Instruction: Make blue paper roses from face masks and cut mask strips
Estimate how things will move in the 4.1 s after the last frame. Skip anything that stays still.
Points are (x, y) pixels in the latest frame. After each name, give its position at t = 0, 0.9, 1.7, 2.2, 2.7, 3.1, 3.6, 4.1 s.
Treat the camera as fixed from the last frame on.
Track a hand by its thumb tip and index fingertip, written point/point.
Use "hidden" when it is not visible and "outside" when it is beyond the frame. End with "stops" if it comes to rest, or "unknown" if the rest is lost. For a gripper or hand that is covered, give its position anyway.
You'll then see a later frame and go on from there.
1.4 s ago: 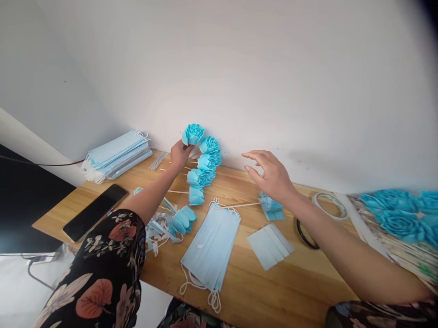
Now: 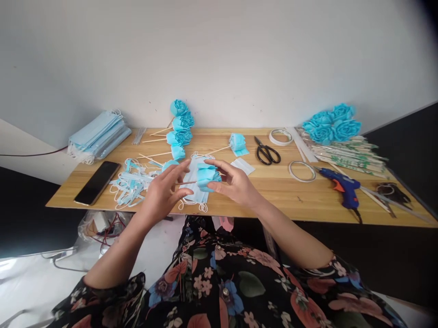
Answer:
blue mask rose on a stick: (208, 177) (206, 191) (206, 192) (214, 184) (237, 191) (235, 191) (234, 191) (249, 189)
left hand: (194, 190)/(193, 162) (202, 197)/(205, 177) (201, 200)/(200, 176) (211, 193)/(212, 176) (234, 196)/(234, 190) (235, 196)/(233, 197) (231, 194)/(229, 198) (231, 187)/(231, 190)
right hand: (204, 186)/(200, 162) (212, 178)/(200, 177) (216, 182)/(200, 171) (215, 192)/(211, 176) (237, 195)/(236, 186) (238, 196)/(236, 193) (235, 196)/(234, 191) (266, 184)/(254, 180)

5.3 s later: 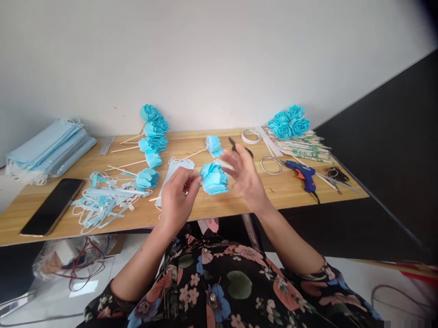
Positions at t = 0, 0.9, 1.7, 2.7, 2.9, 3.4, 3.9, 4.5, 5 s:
blue mask rose on a stick: (214, 179) (200, 167) (122, 106) (131, 110) (133, 114) (131, 104) (130, 107) (132, 114) (133, 113)
left hand: (196, 177)/(198, 182) (184, 185)/(188, 181) (120, 122)/(123, 123) (132, 122)/(133, 127) (133, 124)/(134, 129) (133, 120)/(137, 124) (136, 123)/(137, 127) (133, 125)/(134, 129) (129, 128)/(130, 127)
right hand: (234, 182)/(233, 145) (197, 178)/(206, 135) (213, 155)/(211, 146) (211, 163)/(206, 155) (211, 162)/(206, 154) (212, 161)/(207, 153) (212, 161)/(207, 153) (213, 161)/(208, 153) (216, 157)/(211, 148)

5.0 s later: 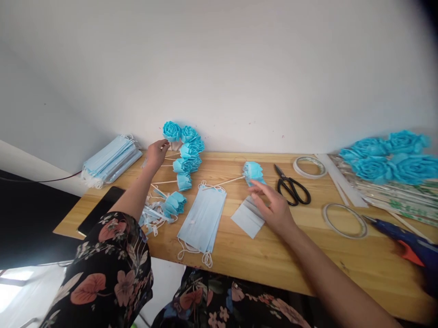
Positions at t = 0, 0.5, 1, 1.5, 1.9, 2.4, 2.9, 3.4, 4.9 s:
blue mask rose on a stick: (253, 172) (253, 172) (255, 174) (268, 166) (268, 177) (265, 200) (270, 247) (274, 251) (270, 245)
left hand: (166, 145)/(168, 144) (184, 170)/(187, 164) (234, 172)/(234, 174) (250, 182)/(247, 181) (241, 186)/(239, 193) (236, 207)/(238, 203) (257, 252)/(262, 243) (263, 251)/(267, 248) (259, 249)/(269, 249)
right hand: (253, 193)/(248, 181) (276, 177)/(276, 164) (281, 178)/(279, 166) (291, 203)/(291, 157) (285, 201)/(294, 181) (269, 215)/(267, 217) (274, 260)/(271, 261) (285, 270)/(280, 258) (275, 247)/(276, 251)

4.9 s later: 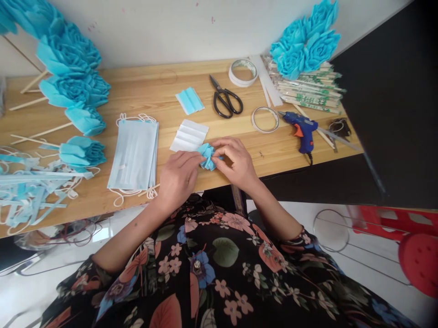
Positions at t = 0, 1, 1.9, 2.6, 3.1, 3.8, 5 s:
blue mask rose on a stick: (207, 157) (210, 156) (210, 154) (206, 158) (212, 159) (205, 205) hidden
left hand: (198, 164)/(208, 161) (204, 160)/(207, 163) (203, 157)/(203, 164) (194, 165)/(198, 165) (189, 168)/(194, 167) (187, 181)/(188, 184) outside
right hand: (214, 158)/(214, 161) (217, 156)/(207, 156) (209, 154)/(206, 140) (215, 161)/(206, 161) (250, 153)/(250, 121) (178, 224)/(189, 118) (223, 171)/(227, 85)

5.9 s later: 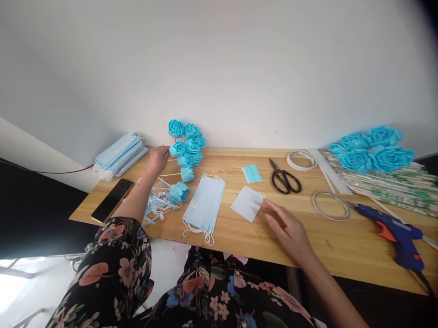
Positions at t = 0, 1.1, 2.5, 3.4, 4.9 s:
blue mask rose on a stick: (179, 192) (179, 192) (162, 140) (170, 136) (174, 139)
left hand: (169, 152)/(172, 154) (162, 163)/(165, 161) (158, 149)/(158, 153) (164, 146)/(168, 149) (168, 148)/(169, 150)

